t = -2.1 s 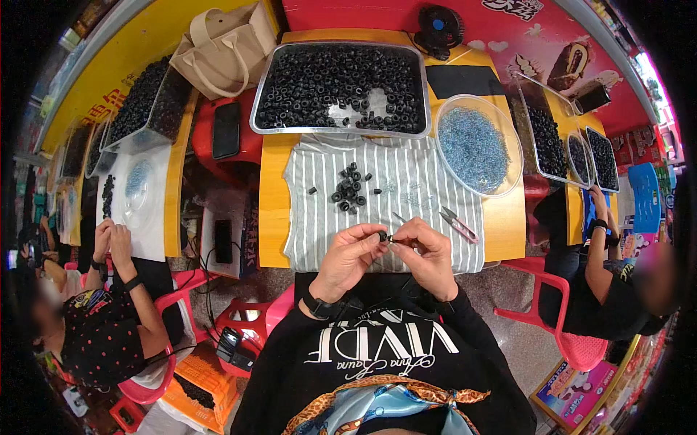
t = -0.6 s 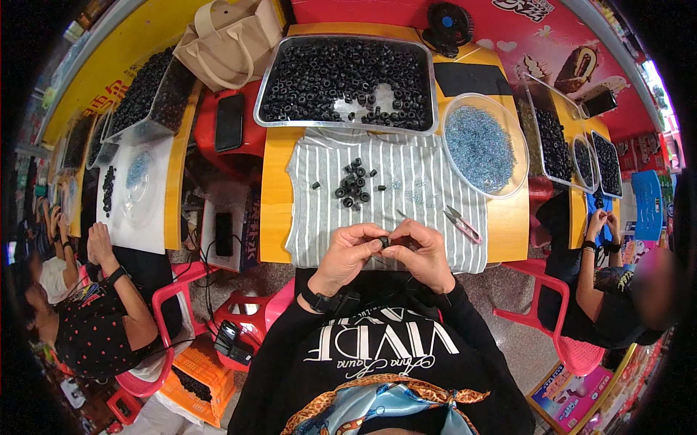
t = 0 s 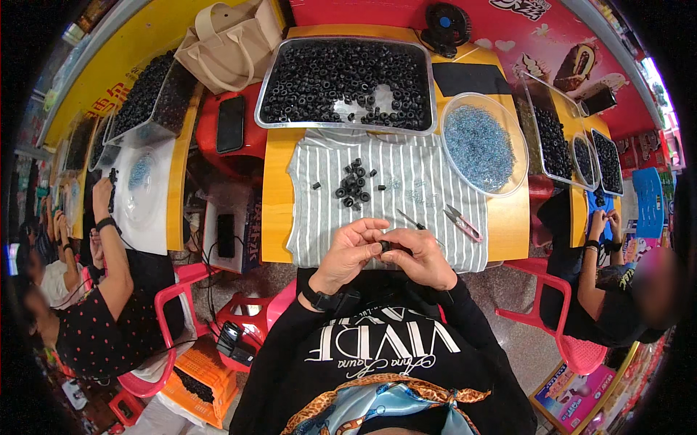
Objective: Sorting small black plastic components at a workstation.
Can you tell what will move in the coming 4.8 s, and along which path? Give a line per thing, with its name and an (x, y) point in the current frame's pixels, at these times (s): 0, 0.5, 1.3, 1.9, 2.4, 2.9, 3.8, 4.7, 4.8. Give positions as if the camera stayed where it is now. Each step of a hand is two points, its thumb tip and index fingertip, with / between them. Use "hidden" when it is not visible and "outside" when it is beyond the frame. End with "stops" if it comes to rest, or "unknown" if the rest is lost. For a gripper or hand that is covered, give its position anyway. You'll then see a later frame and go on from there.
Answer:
black plastic ring component: (384, 246) (384, 247) (385, 226) hidden hidden (510, 193) (514, 185) (428, 212) (425, 214)
left hand: (381, 245)/(387, 223) (378, 246)/(387, 223) (368, 246)/(383, 217) (414, 275)/(419, 258) (404, 260)/(402, 236) (362, 224)/(364, 213) stops
right hand: (385, 257)/(378, 238) (384, 259)/(379, 239) (385, 245)/(383, 237) (369, 262)/(364, 247) (375, 259)/(370, 250) (519, 192)/(516, 182) (523, 185)/(521, 176) (405, 209)/(405, 200) (396, 208)/(397, 200)

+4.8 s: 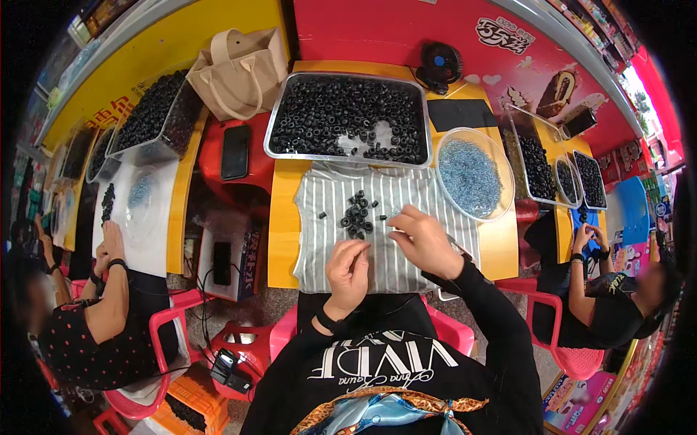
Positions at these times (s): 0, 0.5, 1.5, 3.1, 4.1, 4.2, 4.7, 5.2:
black plastic ring component: (422, 240) (375, 256) (383, 258) (381, 258) stops
thin metal pick with black grip: (419, 253) (419, 253) (419, 253) (419, 253) (419, 253) (416, 255) (437, 218) (435, 201)
left hand: (364, 252)/(366, 244) (366, 255)/(365, 242) (378, 260)/(384, 250) (374, 261)/(380, 248) stops
right hand: (396, 236)/(396, 228) (378, 261)/(379, 253) (430, 227)/(432, 224) (392, 222)/(391, 219) (430, 258)/(434, 258) (424, 262)/(430, 261) (444, 231)/(447, 231) (416, 265)/(416, 263)

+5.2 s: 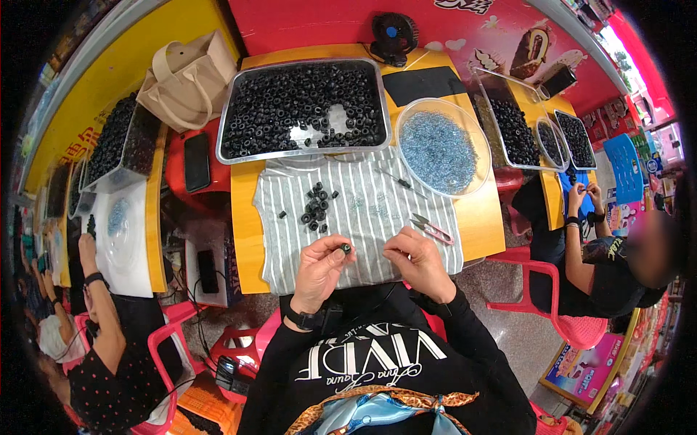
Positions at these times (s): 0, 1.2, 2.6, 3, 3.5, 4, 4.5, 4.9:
black plastic ring component: (345, 249) (363, 254) (365, 260) (364, 257) (363, 259) (364, 256) (363, 265) (357, 260)
left hand: (340, 252)/(346, 240) (361, 260)/(364, 247) (365, 266)/(368, 254) (361, 265)/(365, 251) (361, 265)/(365, 252) (362, 262)/(366, 251) (358, 272)/(370, 255) (354, 264)/(366, 254)
right hand: (389, 253)/(390, 250) (372, 254)/(373, 251) (366, 269)/(374, 262) (365, 268)/(373, 261) (366, 269)/(373, 263) (364, 265)/(375, 260) (361, 276)/(379, 265) (365, 273)/(380, 265)

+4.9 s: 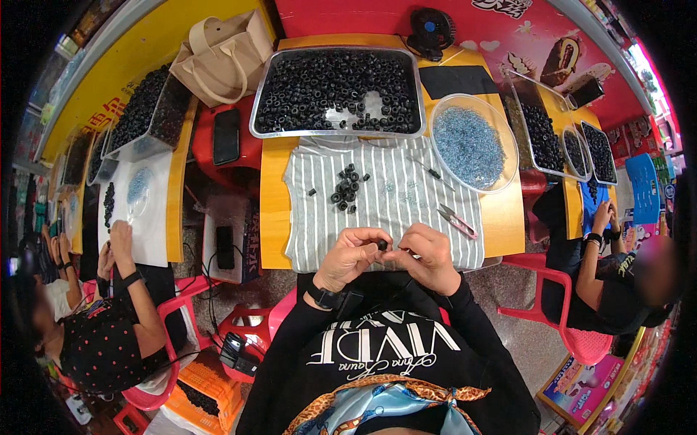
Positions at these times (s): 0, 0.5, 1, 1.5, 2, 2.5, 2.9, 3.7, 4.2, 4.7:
black plastic ring component: (381, 245) (374, 238) (376, 239) (381, 243) (383, 243) (392, 242) (395, 242) (404, 242) (401, 252) hidden
left hand: (378, 248)/(390, 240) (369, 238)/(382, 231) (367, 239)/(383, 220) (374, 244)/(384, 213) (374, 246)/(386, 219) (391, 246)/(388, 220) (427, 290)/(437, 263) (398, 250)/(396, 234) (396, 257)/(397, 246) (370, 227)/(370, 220)
right hand: (389, 258)/(404, 252) (384, 253)/(387, 244) (391, 245)/(389, 231) (387, 248)/(380, 235) (390, 246)/(383, 237) (395, 249)/(394, 239) (390, 254)/(384, 247) (412, 240)/(405, 235) (410, 250)/(406, 246) (554, 162)/(548, 159)

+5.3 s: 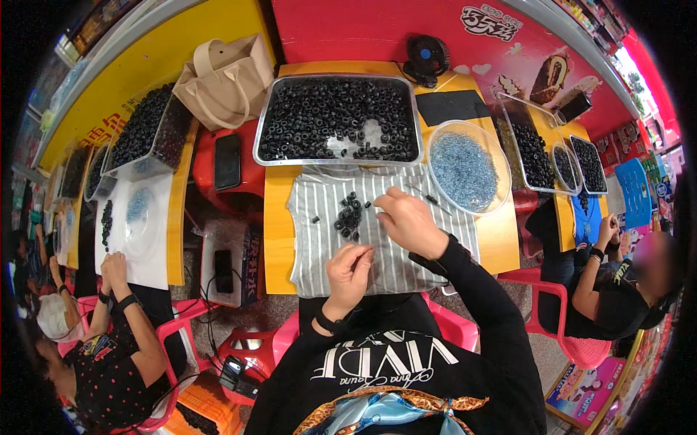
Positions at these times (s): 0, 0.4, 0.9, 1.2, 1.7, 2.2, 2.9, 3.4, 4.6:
black plastic ring component: hidden hidden hidden hidden hidden (367, 221) (367, 254) (368, 254) (372, 257)
left hand: (370, 252)/(370, 247) (365, 254)/(365, 248) (350, 250)/(352, 244) (355, 252)/(356, 247) (356, 249)/(356, 243) (356, 249)/(356, 241) (361, 255)/(367, 246) (364, 256)/(370, 247) (369, 260)/(377, 248)
right hand: (384, 215)/(382, 207) (385, 241)/(386, 238) (408, 416)/(392, 409) (391, 262)/(384, 253) (370, 208)/(361, 204) (370, 228)/(370, 218) (429, 235)/(429, 229) (426, 238)/(429, 236) (381, 261)/(381, 257)

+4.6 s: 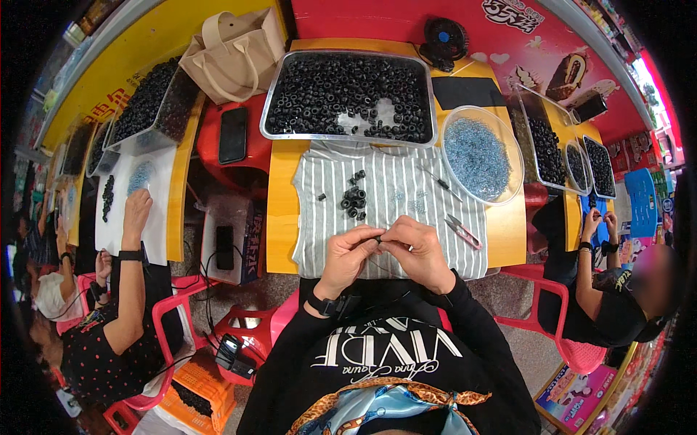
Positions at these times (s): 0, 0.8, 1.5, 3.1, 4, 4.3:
black plastic ring component: (378, 239) (371, 234) (381, 240) (378, 240) (378, 240) (395, 240)
left hand: (375, 242)/(384, 230) (366, 236)/(375, 224) (376, 243)/(382, 231) (374, 242)/(384, 231) (374, 242)/(382, 226) (386, 248)/(398, 218)
right hand: (387, 244)/(387, 239) (399, 242)/(397, 233) (387, 248)/(390, 241) (381, 248)/(388, 242) (393, 248)/(399, 240) (403, 244)/(404, 235)

